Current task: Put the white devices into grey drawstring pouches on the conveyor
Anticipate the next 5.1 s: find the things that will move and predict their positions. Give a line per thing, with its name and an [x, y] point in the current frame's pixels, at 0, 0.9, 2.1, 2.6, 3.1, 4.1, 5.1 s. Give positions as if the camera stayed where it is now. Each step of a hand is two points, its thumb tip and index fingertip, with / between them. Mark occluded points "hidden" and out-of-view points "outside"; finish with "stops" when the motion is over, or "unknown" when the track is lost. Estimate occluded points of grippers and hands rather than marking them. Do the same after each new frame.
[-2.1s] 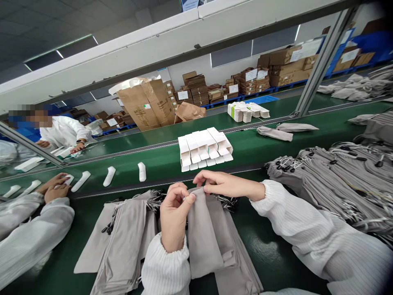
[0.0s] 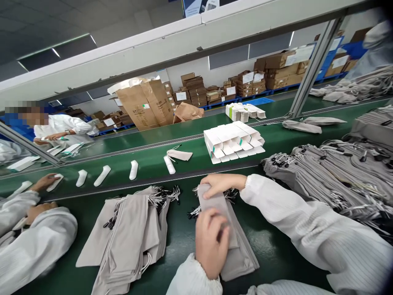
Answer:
white handheld device: [170, 165] [170, 165] [170, 165] [170, 165] [170, 165] [212, 157] [203, 158]
grey drawstring pouch: [218, 220] [217, 233] [216, 223] stops
right hand: [205, 200]/[205, 193] [200, 210]/[198, 198] outside outside outside [209, 158]/[207, 156] [199, 154]/[198, 142]

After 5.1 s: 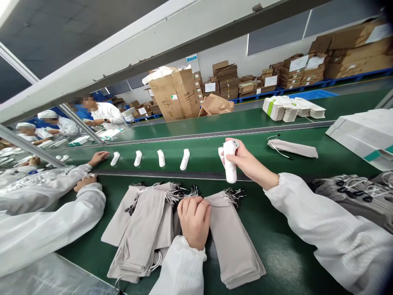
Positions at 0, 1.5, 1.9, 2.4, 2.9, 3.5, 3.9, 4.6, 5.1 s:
white handheld device: [222, 155] [222, 155] [251, 153] [239, 156] [233, 162] hidden hidden hidden hidden
white handheld device: [185, 159] [185, 159] [185, 159] [185, 159] [185, 159] [185, 159] [185, 159] [244, 152] hidden
grey drawstring pouch: hidden [237, 229] [237, 229] [232, 227] [228, 222] [221, 222] [262, 167] [337, 143] [337, 143]
grey drawstring pouch: hidden hidden hidden hidden hidden hidden [232, 227] [233, 229] [220, 229]
left hand: [206, 204]/[209, 207] [210, 198]/[213, 195] [211, 196]/[215, 201] [216, 203]/[223, 205] [222, 205]/[220, 206] [213, 175]/[208, 178] [210, 188]/[208, 183] [215, 199]/[215, 205] [210, 182]/[204, 185]
right hand: [227, 156]/[227, 142] [265, 126]/[261, 124] [258, 157]/[254, 153] [237, 152]/[241, 133] [234, 156]/[239, 133] [220, 175]/[213, 180] [290, 117]/[291, 116] [241, 154]/[242, 135] [219, 177]/[220, 185]

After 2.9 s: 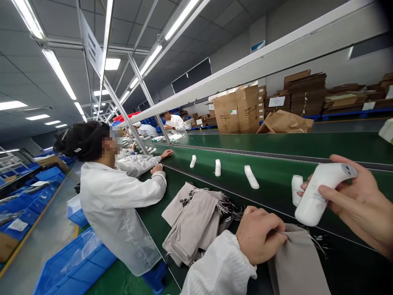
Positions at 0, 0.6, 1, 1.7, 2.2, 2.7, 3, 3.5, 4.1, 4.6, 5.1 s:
white handheld device: [297, 190] [297, 190] [297, 190] [335, 186] hidden hidden hidden hidden hidden hidden hidden
white handheld device: [252, 177] [252, 177] [252, 177] [252, 177] [252, 177] [252, 177] [329, 187] [303, 187] hidden hidden hidden
white handheld device: [218, 167] [218, 167] [218, 167] [218, 167] [218, 167] [218, 167] [218, 167] [218, 167] [218, 167] [218, 167] [305, 185]
grey drawstring pouch: [298, 264] [297, 253] [388, 215] hidden hidden hidden hidden hidden hidden hidden hidden
grey drawstring pouch: hidden hidden [304, 274] [306, 276] [294, 260] outside outside stops
grey drawstring pouch: hidden hidden hidden hidden hidden [300, 271] [300, 271] [306, 278] [305, 233] outside outside
left hand: [289, 239]/[285, 238] [286, 199]/[278, 199] [274, 212]/[273, 205] [280, 227]/[279, 233] [280, 204]/[271, 205] [272, 217]/[277, 211] [275, 219]/[277, 223] [289, 229]/[289, 236] [254, 194]/[250, 192] [272, 223]/[277, 223] [272, 226]/[278, 231]
right hand: [322, 186]/[334, 160] [298, 202]/[283, 204] outside [329, 187]/[337, 163] [295, 203]/[293, 213] outside [338, 198]/[334, 182] [300, 192]/[322, 158] [343, 190]/[340, 187] [317, 188]/[318, 169] [319, 197]/[314, 180]

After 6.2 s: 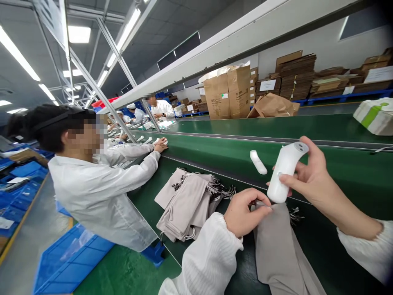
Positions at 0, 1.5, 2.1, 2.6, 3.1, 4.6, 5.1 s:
white handheld device: [258, 162] [258, 162] [295, 160] [307, 165] [300, 171] [317, 171] hidden
grey drawstring pouch: hidden [272, 241] [276, 246] [274, 243] [275, 243] [270, 221] [266, 209]
left hand: [272, 211]/[271, 208] [264, 200]/[263, 200] [270, 207]/[270, 203] [265, 201]/[267, 202] [265, 200]/[265, 203] [277, 205]/[266, 203] [273, 179]/[258, 175]
right hand: [278, 177]/[299, 140] [301, 164]/[301, 151] [299, 170]/[294, 162] [289, 171]/[296, 149] [280, 175]/[294, 147] [283, 174]/[306, 138] [271, 176]/[262, 179]

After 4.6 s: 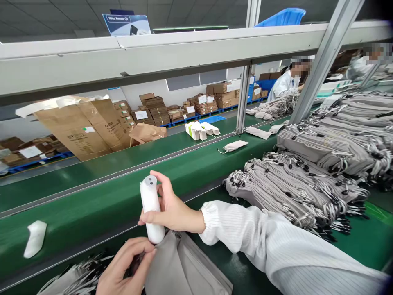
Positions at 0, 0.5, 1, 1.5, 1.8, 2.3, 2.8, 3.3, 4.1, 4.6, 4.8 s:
grey drawstring pouch: [166, 266] [151, 268] [154, 233] [232, 154] stops
bundle of grey drawstring pouches: [252, 190] [252, 190] [252, 190] [252, 190] [252, 190] [267, 201] [264, 210] [237, 207] [237, 270] [226, 271] [221, 264]
left hand: [155, 252]/[150, 256] [135, 234]/[124, 238] unknown
right hand: [138, 225]/[151, 173] [132, 232]/[130, 239] [167, 166]/[167, 171] [150, 148]/[145, 144] [228, 166]/[220, 168] [264, 180]/[255, 175] [266, 182]/[257, 183] [260, 188]/[247, 165] [235, 225]/[232, 240] [239, 244]/[227, 248] [240, 249]/[244, 263]

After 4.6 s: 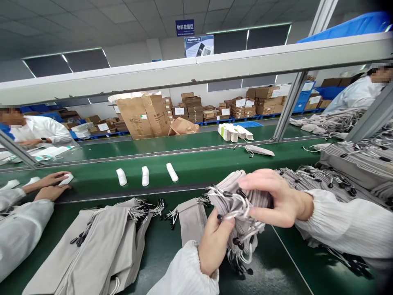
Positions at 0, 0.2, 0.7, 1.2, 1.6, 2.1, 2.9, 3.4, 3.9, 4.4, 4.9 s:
white handheld device: [173, 172] [173, 172] [173, 172] [173, 172] [173, 172] [173, 172] [204, 166] [191, 173] hidden hidden hidden
white handheld device: [146, 176] [146, 176] [146, 176] [146, 176] [146, 176] [146, 176] [146, 176] [146, 176] [146, 176] [146, 176] [202, 162]
grey drawstring pouch: [192, 221] [192, 221] [192, 221] [192, 221] [192, 221] [192, 221] [192, 221] [194, 235] [181, 221] [230, 157] [234, 153]
bundle of grey drawstring pouches: [238, 215] [235, 211] [230, 215] [217, 227] [141, 258] [54, 280] [64, 265] stops
left hand: [231, 212]/[234, 201] [230, 212]/[232, 202] [224, 217]/[226, 205] [209, 217]/[214, 214] [0, 228]/outside outside/[7, 288] [182, 210]/[186, 210] [184, 206]/[182, 210] [175, 185]/[170, 188] [186, 207]/[190, 204] [187, 203]/[189, 205]
right hand: [251, 203]/[243, 197] [252, 205]/[253, 214] [238, 213]/[238, 212] [225, 216]/[232, 216] [167, 199]/[168, 173] [60, 249]/[65, 226] [207, 171]/[207, 165] [194, 169]/[197, 156] [190, 182]/[191, 184] [210, 151]/[210, 142] [208, 170]/[203, 156]

